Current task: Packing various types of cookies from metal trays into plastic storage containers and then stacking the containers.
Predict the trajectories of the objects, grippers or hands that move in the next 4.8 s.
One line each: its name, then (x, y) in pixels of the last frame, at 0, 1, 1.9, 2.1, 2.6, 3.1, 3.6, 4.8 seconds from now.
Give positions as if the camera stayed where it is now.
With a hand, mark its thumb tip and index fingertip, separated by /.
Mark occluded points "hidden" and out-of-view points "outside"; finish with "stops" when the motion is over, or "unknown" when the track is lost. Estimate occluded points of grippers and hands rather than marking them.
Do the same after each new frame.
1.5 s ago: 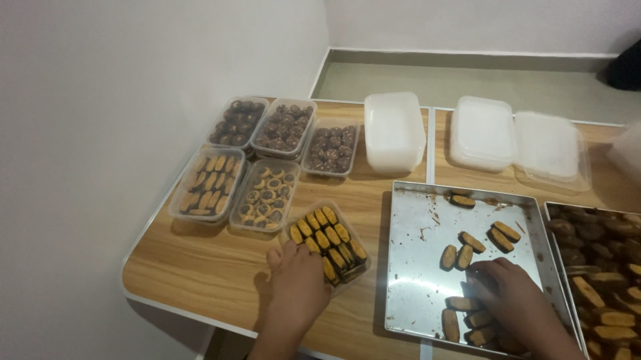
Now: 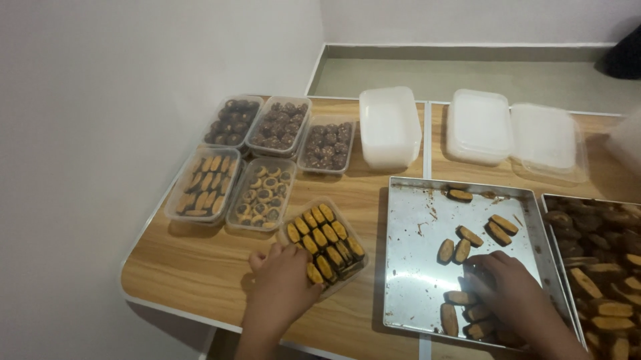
oblong chocolate-edged yellow cookie: (460, 297) (460, 297) (460, 297) (460, 297) (464, 300) (335, 269) (332, 278) hidden
left hand: (321, 285)/(308, 275) (319, 281)/(314, 267) (444, 296)/(442, 302) (454, 302)/(444, 301) (450, 304)/(452, 300) (333, 275)/(330, 268) (325, 283)/(325, 283) (326, 283)/(328, 287)
right hand: (467, 275)/(465, 266) (463, 278)/(467, 265) (474, 277)/(464, 265) (476, 277)/(466, 264) (474, 280)/(464, 266) (462, 276)/(463, 280) (462, 278)/(461, 269) (464, 279)/(462, 270)

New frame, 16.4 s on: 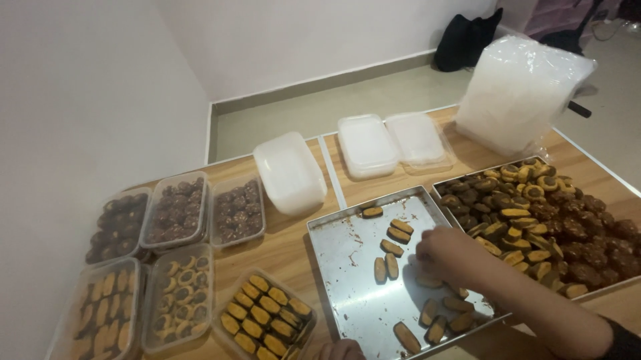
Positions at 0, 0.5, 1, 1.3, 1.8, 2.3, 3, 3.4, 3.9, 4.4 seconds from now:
oblong chocolate-edged yellow cookie: (429, 281) (416, 278) (409, 270) (410, 277) (409, 274) (402, 288) (389, 300) (383, 304) (370, 299) (244, 299)
right hand: (419, 263)/(425, 264) (414, 284)/(417, 278) (412, 277)/(408, 264) (412, 275)/(407, 273) (416, 283)/(406, 267) (406, 294)/(403, 285) (397, 312)/(398, 302) (408, 282)/(408, 276) (412, 281)/(409, 280) (406, 284)/(409, 290)

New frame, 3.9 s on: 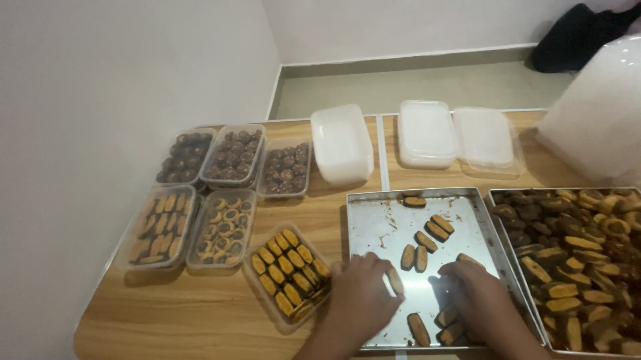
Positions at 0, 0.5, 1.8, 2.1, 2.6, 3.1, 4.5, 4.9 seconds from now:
oblong chocolate-edged yellow cookie: (396, 282) (278, 247) hidden (284, 242) stops
left hand: (398, 297)/(390, 277) (298, 248)/(281, 233) (312, 250)/(300, 237) (382, 281)/(375, 266) (364, 263)/(366, 249) (285, 241)/(282, 230) (311, 295)/(315, 278) (324, 294)/(331, 283)
right hand: (443, 280)/(440, 278) (436, 280)/(437, 287) (435, 282)/(439, 292) (448, 280)/(440, 275) (439, 279)/(439, 275) (435, 279)/(439, 279) (434, 283)/(435, 285) (435, 285)/(435, 284)

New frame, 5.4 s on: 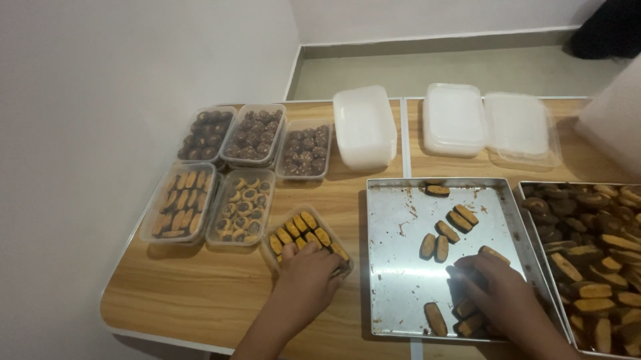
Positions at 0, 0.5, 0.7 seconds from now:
left hand: (338, 277)/(340, 274) (324, 269)/(332, 267) (331, 276)/(334, 277)

